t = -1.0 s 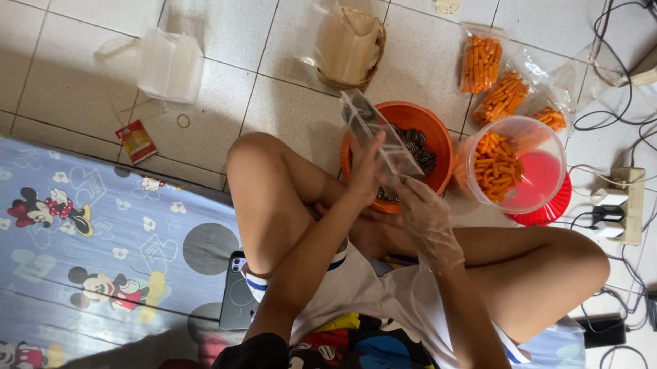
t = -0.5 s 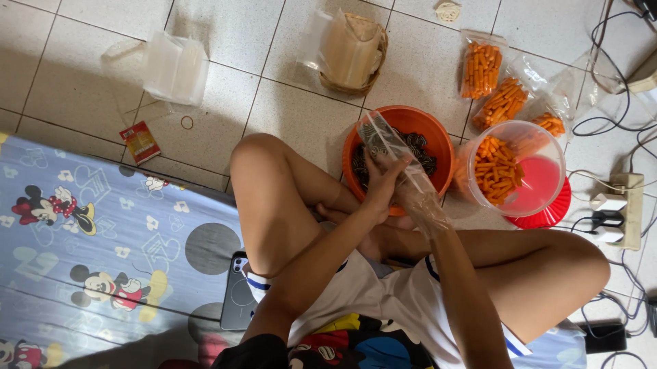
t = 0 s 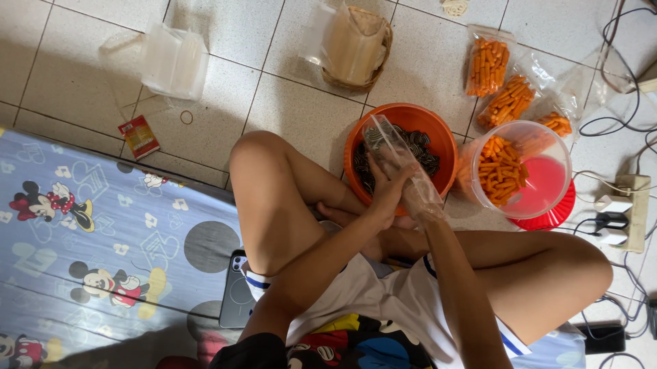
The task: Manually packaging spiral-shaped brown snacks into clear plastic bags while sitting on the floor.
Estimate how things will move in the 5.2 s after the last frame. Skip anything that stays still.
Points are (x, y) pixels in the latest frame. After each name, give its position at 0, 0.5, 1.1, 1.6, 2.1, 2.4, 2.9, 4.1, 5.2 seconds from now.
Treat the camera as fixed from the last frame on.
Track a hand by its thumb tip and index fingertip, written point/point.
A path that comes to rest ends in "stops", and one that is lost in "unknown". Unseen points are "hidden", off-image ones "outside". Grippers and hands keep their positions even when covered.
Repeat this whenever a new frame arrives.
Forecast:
clear plastic bag of brown spiral snacks: (395, 159) (403, 164) (403, 164) (372, 138) (358, 115) (361, 118) (374, 131) (406, 153) (404, 151)
left hand: (421, 161)/(370, 153) (425, 160)/(374, 147) (423, 149)/(375, 145) (367, 127)/(372, 128) (351, 112)/(364, 117) (356, 113)/(366, 117) (370, 123)/(377, 126) (411, 157)/(379, 135) (432, 143)/(391, 134)
right hand: (404, 186)/(410, 189) (414, 194)/(418, 193) (420, 171)/(421, 165) (404, 186)/(405, 179) (387, 169)/(386, 168) (392, 174)/(398, 168) (424, 171)/(424, 165) (398, 190)/(391, 187) (387, 158)/(402, 148)

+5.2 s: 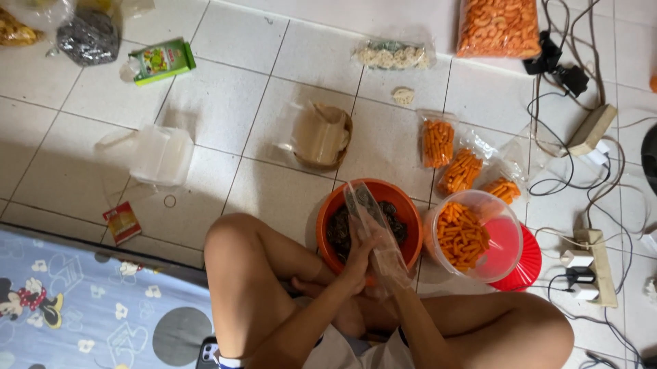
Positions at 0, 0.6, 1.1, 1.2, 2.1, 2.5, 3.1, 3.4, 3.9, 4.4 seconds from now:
clear plastic bag of brown spiral snacks: (372, 225) (365, 227) (364, 233) (364, 237) (324, 215) (322, 207) (348, 209) (352, 208) (349, 208) (339, 227)
left hand: (383, 226)/(353, 215) (376, 236)/(357, 218) (369, 245)/(380, 242) (372, 247)/(376, 244) (325, 213)/(336, 208) (323, 205)/(332, 203) (347, 212)/(347, 200) (351, 212)/(349, 200) (346, 211)/(349, 200) (335, 222)/(346, 218)
right hand: (361, 229)/(374, 219) (380, 222)/(390, 206) (374, 204)/(381, 187) (375, 216)/(380, 199) (405, 257)/(400, 241) (379, 240)/(379, 223) (365, 230)/(367, 230) (369, 228)/(363, 235) (387, 229)/(385, 219) (385, 287)/(379, 279)

